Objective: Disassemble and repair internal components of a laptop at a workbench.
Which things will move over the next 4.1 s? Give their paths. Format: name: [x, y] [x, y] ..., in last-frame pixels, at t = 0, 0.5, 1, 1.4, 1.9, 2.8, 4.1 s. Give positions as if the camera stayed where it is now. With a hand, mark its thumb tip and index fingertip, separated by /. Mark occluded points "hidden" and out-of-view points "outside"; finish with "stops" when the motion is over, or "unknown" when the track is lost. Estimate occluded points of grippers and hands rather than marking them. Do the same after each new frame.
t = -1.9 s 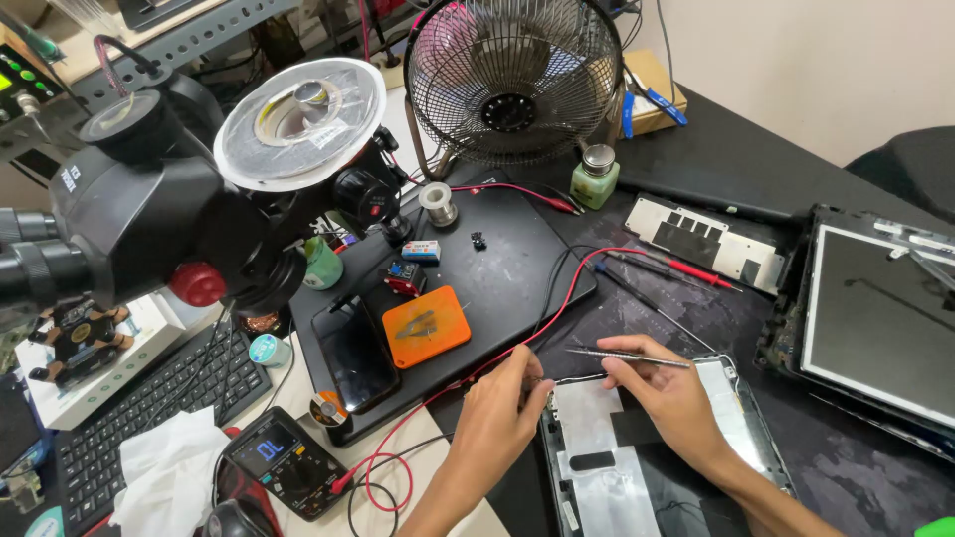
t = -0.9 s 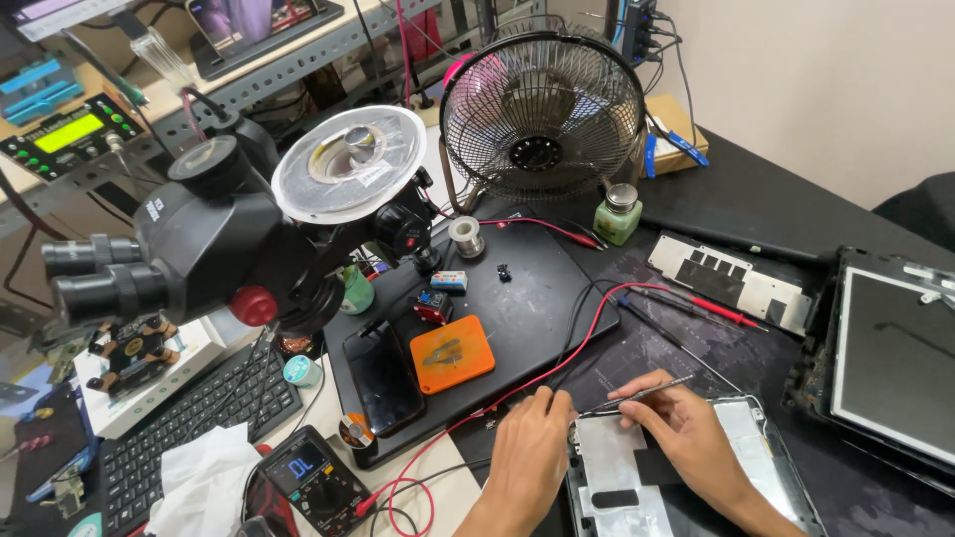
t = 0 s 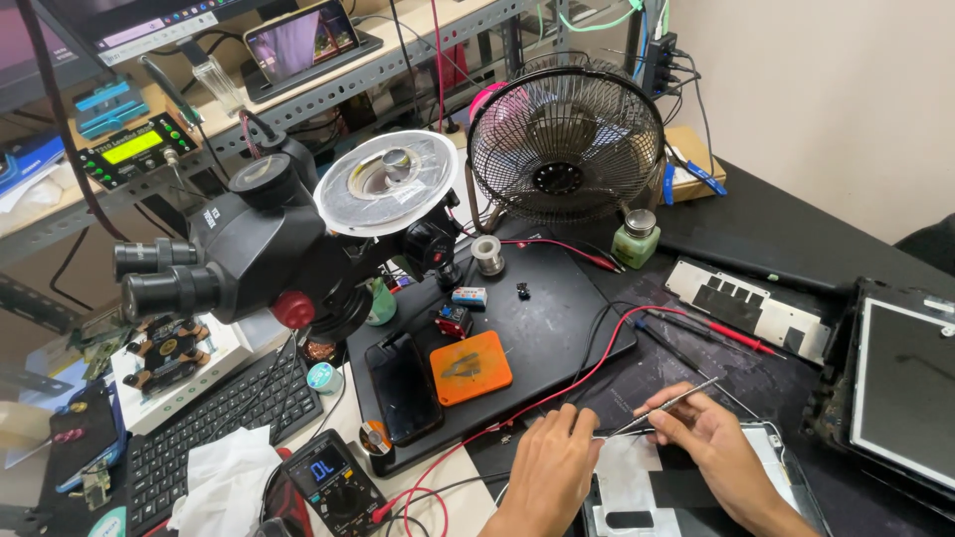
metal tweezers: [664, 406] [687, 403] [698, 414] [687, 411] [692, 411] [727, 422] [747, 411]
left hand: [598, 448]/[590, 430] [580, 452]/[583, 447] [601, 457]/[611, 440] [617, 441]/[613, 435] [619, 444]/[617, 439] [646, 446]/[642, 444] [659, 449]/[662, 434]
right hand: [655, 416]/[649, 410] [683, 413]/[674, 402] [688, 428]/[680, 415] [683, 423]/[671, 411] [684, 426]/[676, 414] [719, 435]/[712, 418] [733, 422]/[728, 410]

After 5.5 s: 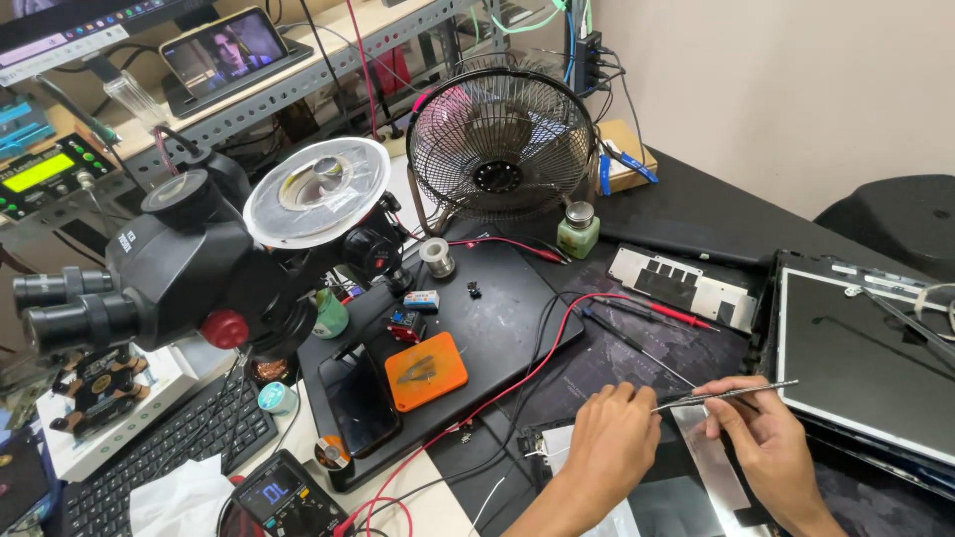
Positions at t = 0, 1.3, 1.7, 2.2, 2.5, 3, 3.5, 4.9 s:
metal tweezers: [727, 394] [785, 419] [796, 420] [808, 436] [656, 496] [646, 483] [704, 437] [752, 479]
left hand: [655, 420]/[646, 414] [690, 411]/[684, 405] [647, 420]/[639, 415] [591, 423]/[604, 445] [573, 387]/[590, 399] [557, 391]/[572, 388] [584, 389]/[593, 390] [570, 462]/[584, 440]
right hand: [713, 407]/[709, 391] [755, 421]/[761, 412] [775, 421]/[785, 411] [774, 444]/[763, 430] [661, 502]/[659, 508] [607, 515]/[618, 490] [694, 469]/[697, 477] [786, 498]/[737, 445]

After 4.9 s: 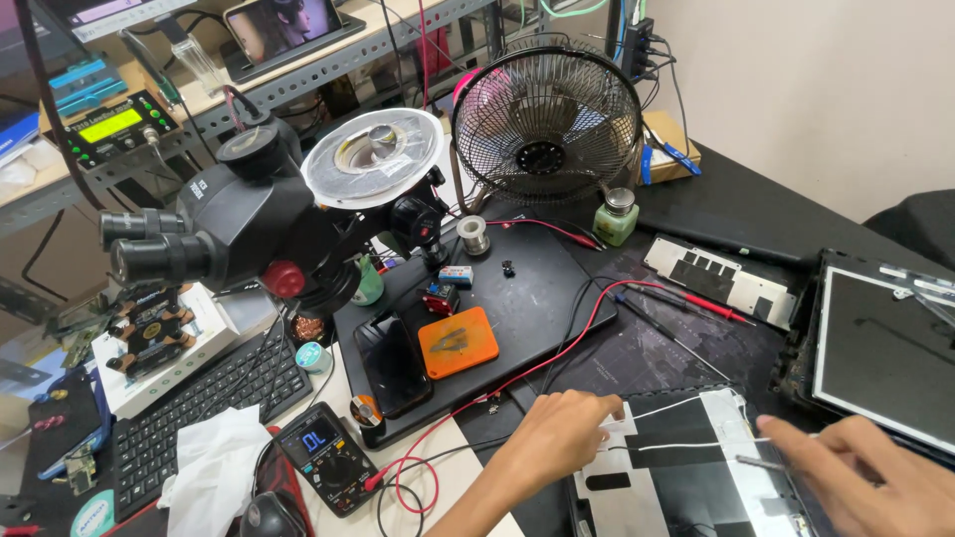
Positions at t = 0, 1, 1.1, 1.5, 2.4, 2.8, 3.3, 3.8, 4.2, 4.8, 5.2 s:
metal tweezers: [776, 467] hidden hidden hidden hidden [693, 492] [728, 402] [819, 388] [834, 392] [735, 421] [659, 447]
black laptop lid cover with foil lining and antenna wires: [686, 480] [693, 476] [691, 473] [690, 471] [638, 460] [687, 418] [630, 384] [624, 358] [620, 339] [611, 329] [635, 341]
left hand: [602, 437]/[616, 417] [644, 443]/[631, 408] [648, 439]/[628, 400] [646, 432]/[627, 387] [592, 386]/[570, 402] [530, 367]/[531, 384] [475, 375]/[488, 385] [467, 361]/[481, 362] [463, 348]/[477, 348] [456, 344]/[469, 344] [472, 344]/[482, 346]
right hand: [809, 488]/[764, 434] [896, 500]/[849, 465] [882, 507]/[834, 472] unknown

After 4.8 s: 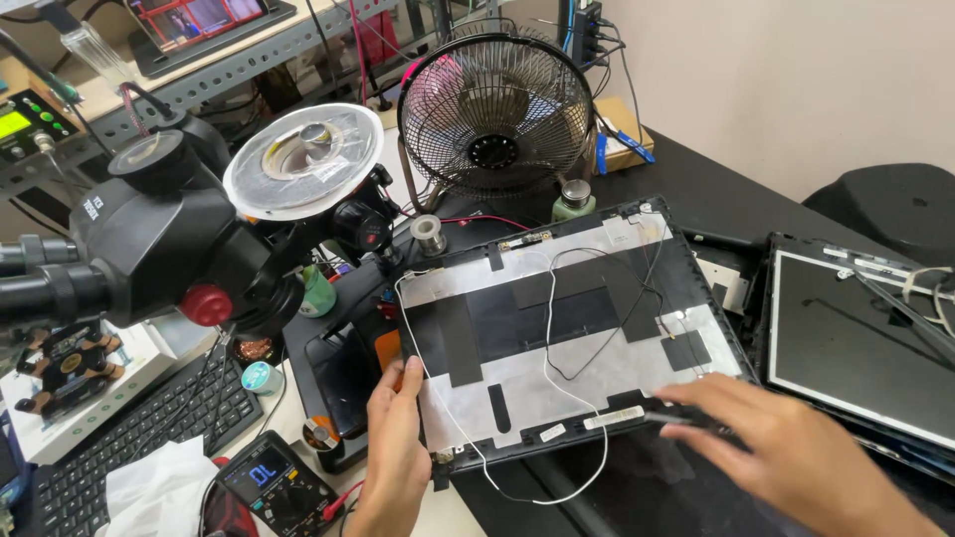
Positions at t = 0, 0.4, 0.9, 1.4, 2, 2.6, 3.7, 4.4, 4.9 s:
metal tweezers: [694, 424] [624, 451] [744, 370] [668, 380] [810, 414] outside outside [946, 368] [786, 435]
black laptop lid cover with foil lining and antenna wires: [567, 336] [592, 347] [590, 379] [616, 402] [579, 394] [602, 387] [879, 371] [872, 371] [857, 370]
bunch of metal hinge brackets and display cable: [913, 306] [913, 306] [913, 306] [913, 306] [913, 306] outside outside [880, 353] [895, 360]
left hand: [413, 361]/[427, 359] [429, 359]/[441, 359] [439, 372]/[453, 373] [461, 381]/[475, 385] [425, 380]/[434, 383] [448, 349]/[449, 357] [703, 285]/[708, 299] [721, 301]/[708, 295] [641, 342]/[644, 331]
right hand: [679, 437]/[670, 395] [623, 462]/[621, 428] [701, 359]/[700, 338] [658, 384]/[639, 363] [778, 424]/[747, 376] [937, 372]/outside outside [935, 379]/[924, 368] [757, 432]/[751, 407]

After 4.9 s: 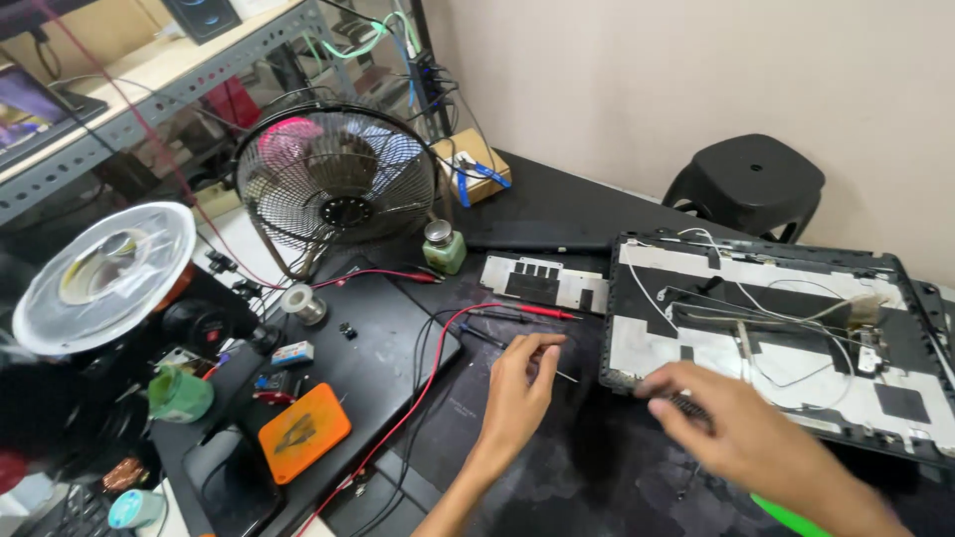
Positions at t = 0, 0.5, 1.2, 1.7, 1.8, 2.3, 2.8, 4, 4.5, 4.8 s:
metal tweezers: [679, 403] [534, 440] [554, 441] stops
black laptop lid cover with foil lining and antenna wires: [776, 340] [776, 340] [776, 340] [776, 340] [776, 340] [776, 340] [794, 334] [771, 312] [781, 329] [756, 345]
silver and black laptop shield plate: [546, 283] [546, 283] [575, 280] [567, 291] [566, 289] [565, 289] [565, 284] [716, 353] [772, 369] [788, 383]
laptop LCD panel with black bezel: hidden hidden hidden hidden hidden hidden [773, 354] [794, 329] [823, 342] [795, 359]
left hand: [556, 348]/[559, 336] [493, 404]/[497, 394] [502, 407]/[503, 400] [498, 409]/[499, 399] [499, 407]/[500, 397] [513, 407]/[515, 395] [662, 341]/[647, 324] [603, 317]/[628, 329] [639, 329]/[631, 338] [629, 332]/[586, 327]
right hand: [662, 406]/[658, 384] [552, 451]/[540, 424] [579, 310]/[573, 269] [576, 315]/[557, 267] [573, 315]/[556, 266] [563, 315]/[550, 263] [564, 311]/[550, 254] [718, 400]/[661, 318] [796, 387]/[782, 317] outside

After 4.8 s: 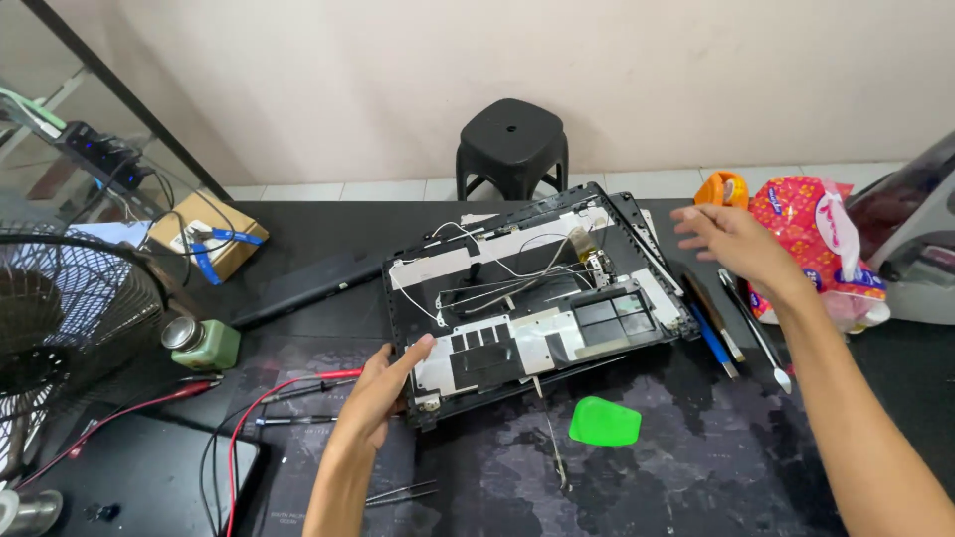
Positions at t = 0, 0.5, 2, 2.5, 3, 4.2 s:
black laptop lid cover with foil lining and antenna wires: [534, 298] [533, 296] [567, 271] [543, 296] [567, 279] [560, 423]
laptop LCD panel with black bezel: [542, 315] [537, 315] [573, 288] [557, 302] [578, 287] [570, 419]
left hand: [426, 339]/[397, 346] [429, 336]/[428, 336] [462, 289]/[427, 300] [469, 292]/[411, 294] [453, 269]/[438, 287] [426, 390]/[431, 395]
right hand: [687, 217]/[673, 216] [659, 234]/[652, 252] [672, 252]/[690, 257] unknown

